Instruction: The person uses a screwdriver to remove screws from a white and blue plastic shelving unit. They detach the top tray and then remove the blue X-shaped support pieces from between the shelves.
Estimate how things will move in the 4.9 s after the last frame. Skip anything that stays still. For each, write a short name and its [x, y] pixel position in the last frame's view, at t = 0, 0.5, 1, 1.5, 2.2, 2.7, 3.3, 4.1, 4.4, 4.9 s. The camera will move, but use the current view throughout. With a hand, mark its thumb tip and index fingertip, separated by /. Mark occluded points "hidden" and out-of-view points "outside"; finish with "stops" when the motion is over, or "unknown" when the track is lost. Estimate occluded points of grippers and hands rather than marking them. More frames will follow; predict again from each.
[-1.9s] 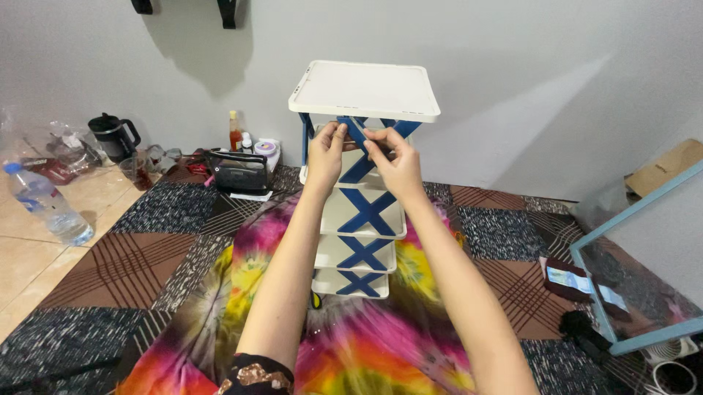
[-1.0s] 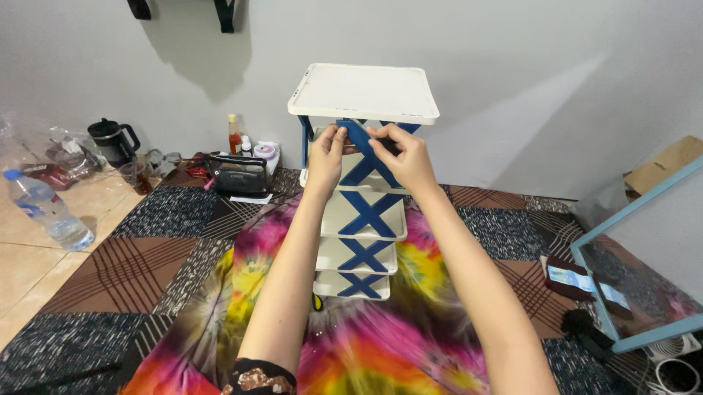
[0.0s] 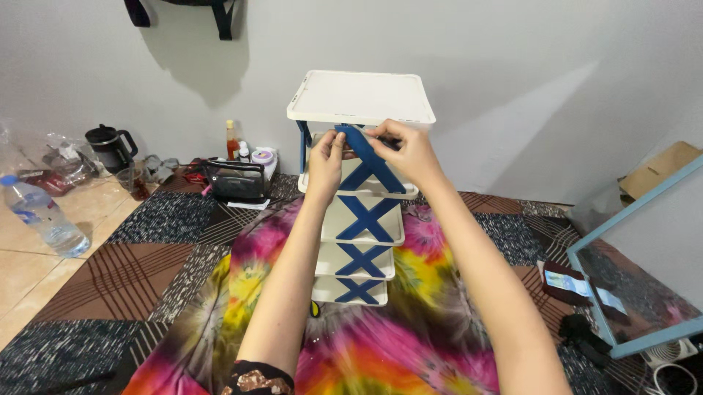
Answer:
white and blue plastic shelving unit: [360, 189] [360, 189] [361, 189] [359, 189] [356, 190] [360, 187] [359, 187] [362, 188] [361, 186] [377, 191]
black-handled screwdriver: [380, 138] [372, 148] [380, 142] [376, 146] [374, 146] [378, 142] [374, 146] [415, 174] [433, 177] [452, 168]
left hand: [342, 133]/[352, 139] [341, 134]/[350, 137] [343, 135]/[353, 139] [341, 134]/[351, 140] [339, 135]/[349, 140] [340, 134]/[350, 139] [340, 133]/[350, 139] [319, 148]/[318, 150] [311, 172]/[302, 173] [351, 190]/[324, 189]
right hand: [370, 142]/[370, 135] [364, 148]/[366, 142] [373, 145]/[377, 139] [369, 146]/[370, 140] [365, 147]/[364, 142] [369, 143]/[371, 136] [365, 144]/[373, 147] [406, 173]/[412, 172] [412, 178]/[430, 174] [438, 166]/[445, 169]

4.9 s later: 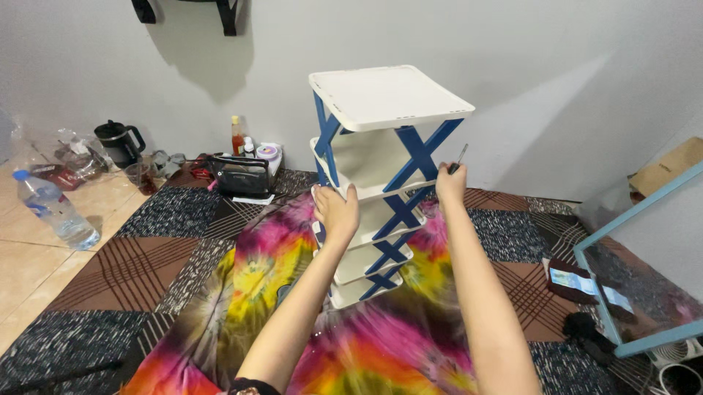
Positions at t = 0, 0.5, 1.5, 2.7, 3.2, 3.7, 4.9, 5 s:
white and blue plastic shelving unit: [379, 187] [371, 187] [367, 190] stops
black-handled screwdriver: [456, 163] [432, 188] [462, 152] [384, 151] [375, 145] [373, 143] [371, 155] [367, 155]
left hand: [352, 186]/[324, 184] [333, 159]/[307, 135] [377, 178]/[367, 174] [332, 150]/[364, 178] [335, 148]/[356, 177] [343, 151]/[361, 180] stops
right hand: [441, 161]/[449, 164] [402, 187]/[421, 188] [453, 161]/[454, 161] [373, 153]/[378, 143] [366, 149]/[369, 140] [368, 145]/[372, 139] [366, 159]/[369, 145] [362, 161]/[366, 146]

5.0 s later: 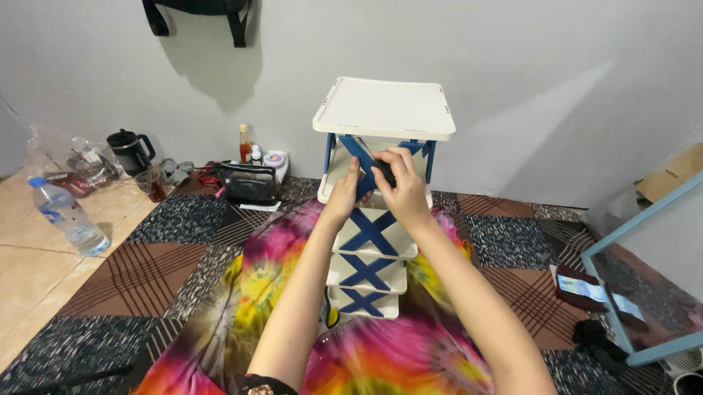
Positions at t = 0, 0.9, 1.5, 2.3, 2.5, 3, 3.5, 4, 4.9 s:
black-handled screwdriver: [379, 163] [374, 161] [403, 174] [420, 171] [414, 175] stops
left hand: [353, 160]/[369, 188] [351, 159]/[368, 186] [355, 160]/[370, 190] [363, 169]/[372, 189] [363, 170]/[373, 185] [369, 174]/[367, 191] [383, 179]/[368, 189] stops
right hand: [374, 170]/[378, 155] [370, 166]/[374, 153] [401, 178]/[402, 165] [415, 176]/[420, 165] [411, 184]/[418, 171] stops

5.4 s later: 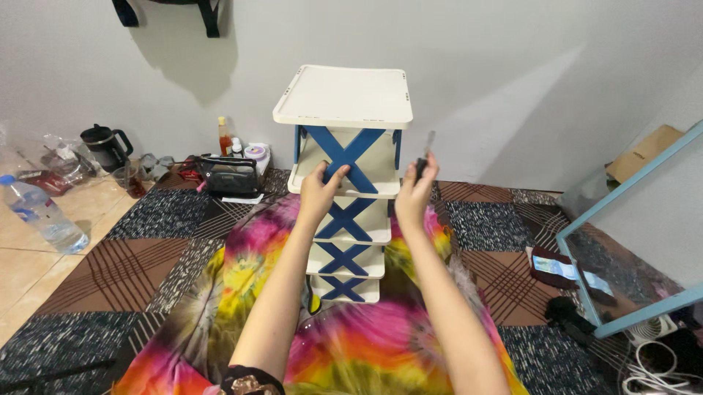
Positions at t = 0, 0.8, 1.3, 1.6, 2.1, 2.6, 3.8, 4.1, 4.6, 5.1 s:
black-handled screwdriver: [423, 160] [438, 99] [442, 93] [452, 96] [455, 105] [455, 98] [393, 138] stops
left hand: [348, 167]/[337, 178] [329, 154]/[325, 156] [298, 105]/[298, 83] [314, 120]/[316, 106] [330, 133]/[287, 110] [345, 141]/[301, 138] [341, 136]/[306, 136] stops
right hand: [412, 164]/[425, 152] [414, 101]/[431, 103] [413, 99]/[435, 97] [432, 90]/[443, 91] [425, 94]/[437, 100] [435, 92]/[448, 102] [397, 145]/[409, 137] [399, 144]/[413, 139] [392, 144]/[404, 142] [395, 143]/[408, 139]

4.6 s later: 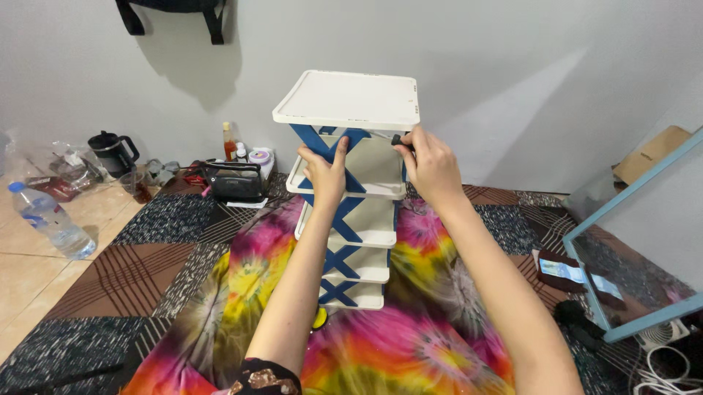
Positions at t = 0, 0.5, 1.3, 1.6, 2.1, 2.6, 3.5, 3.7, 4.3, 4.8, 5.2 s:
black-handled screwdriver: [394, 139] [397, 139] [406, 147] [459, 127] [448, 115] [462, 110] [435, 113] [441, 98] [437, 104] [466, 112] [450, 127]
left hand: [347, 140]/[312, 142] [348, 141]/[314, 142] [345, 141]/[315, 142] [290, 134]/[290, 136] [288, 112]/[288, 104] [299, 116]/[294, 94] [361, 174]/[315, 164] [357, 174]/[319, 169] [334, 172]/[301, 157] [309, 172]/[285, 154] [311, 154]/[290, 139]
right hand: [399, 146]/[411, 144] [402, 145]/[414, 141] [408, 155]/[421, 143] [440, 131]/[455, 135] [417, 122]/[434, 128] [433, 113]/[448, 120] [418, 128]/[427, 105] [431, 109]/[442, 109] [426, 114]/[433, 106] [439, 117]/[451, 117] [417, 133]/[436, 131]

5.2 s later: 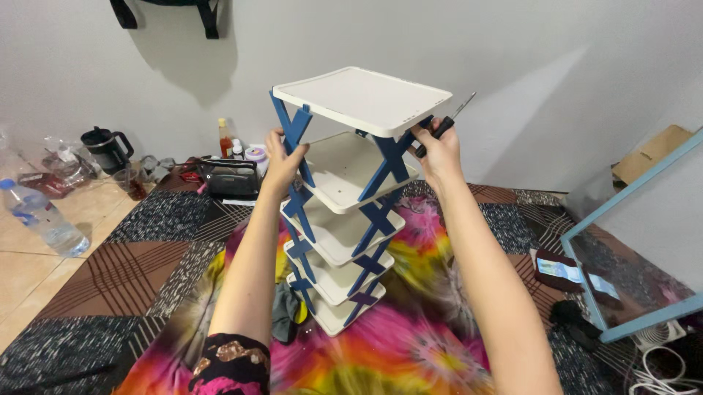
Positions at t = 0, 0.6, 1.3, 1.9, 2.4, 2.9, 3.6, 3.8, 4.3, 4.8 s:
white and blue plastic shelving unit: [348, 197] [347, 194] [350, 197] [343, 194] [341, 194] stops
black-handled screwdriver: [447, 123] [433, 126] [448, 155] [430, 131] [418, 120] [414, 121] [399, 123] [397, 128] [393, 156] [389, 159]
left hand: [308, 148]/[286, 132] [295, 145]/[277, 128] [373, 120]/[355, 90] [393, 125]/[370, 113] [389, 121]/[367, 112] [387, 121]/[366, 109] [384, 119]/[361, 110] [383, 119]/[361, 110] [383, 140]/[368, 106] [293, 178]/[270, 162]
right hand: [415, 129]/[433, 127] [392, 136]/[416, 137] [446, 164]/[448, 166] [429, 137]/[436, 123] [416, 122]/[419, 112] [409, 118]/[417, 114] [396, 134]/[402, 127] [393, 139]/[400, 131] [389, 160]/[396, 151] [380, 173]/[394, 166]

